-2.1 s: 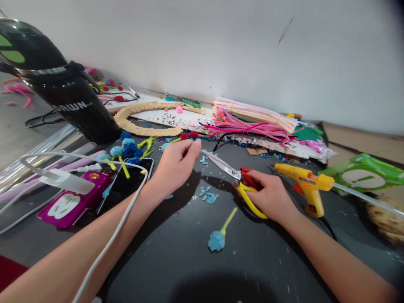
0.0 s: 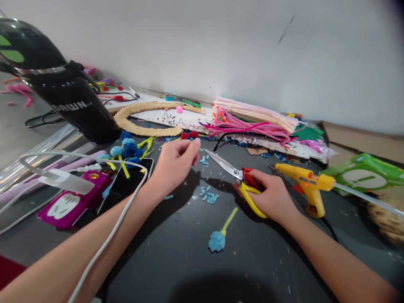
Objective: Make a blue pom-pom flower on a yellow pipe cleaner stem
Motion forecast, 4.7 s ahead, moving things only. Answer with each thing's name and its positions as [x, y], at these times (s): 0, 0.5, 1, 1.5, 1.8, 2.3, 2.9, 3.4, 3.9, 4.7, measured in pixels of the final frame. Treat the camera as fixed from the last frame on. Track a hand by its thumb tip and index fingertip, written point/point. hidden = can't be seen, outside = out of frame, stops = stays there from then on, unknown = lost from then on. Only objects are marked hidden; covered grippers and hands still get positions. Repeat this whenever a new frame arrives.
small light blue pipe cleaner piece: [202, 150] [202, 150] [203, 150] [203, 149] [203, 150] [207, 155] [205, 162] [205, 162] [203, 155] [205, 151]
left hand: [201, 142]/[196, 163] [202, 142]/[195, 164] [204, 142]/[196, 163] [203, 143]/[195, 164] [205, 142]/[195, 164] [209, 152]/[195, 170] [204, 160]/[204, 162] [200, 161]/[201, 163] [203, 156]/[202, 157] [206, 149]/[203, 155]
right hand: [238, 188]/[239, 181] [238, 188]/[240, 182] [238, 188]/[239, 181] [240, 186]/[240, 180] [238, 188]/[240, 183] [240, 184]/[250, 186] [240, 185]/[248, 184] [238, 185]/[245, 182] [240, 184]/[243, 180] [241, 184]/[250, 185]

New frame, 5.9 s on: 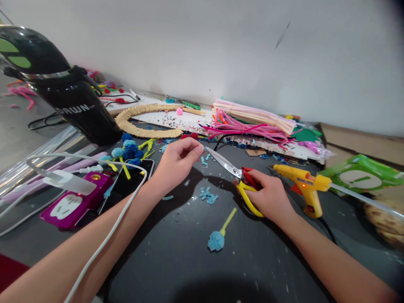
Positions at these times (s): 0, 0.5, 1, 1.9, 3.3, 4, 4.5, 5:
scissors with red and yellow handles: [239, 173] [239, 174] [239, 174] [239, 174] [238, 174] [236, 174] [231, 167] [233, 168]

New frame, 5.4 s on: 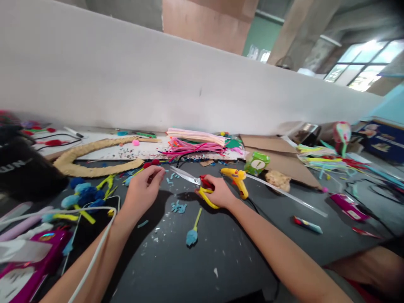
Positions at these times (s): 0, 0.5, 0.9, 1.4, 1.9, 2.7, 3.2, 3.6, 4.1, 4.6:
left hand: [165, 173]/[165, 175] [164, 175]/[166, 177] [164, 175]/[167, 176] [165, 174]/[167, 177] [164, 173]/[166, 179] [164, 174]/[162, 184] stops

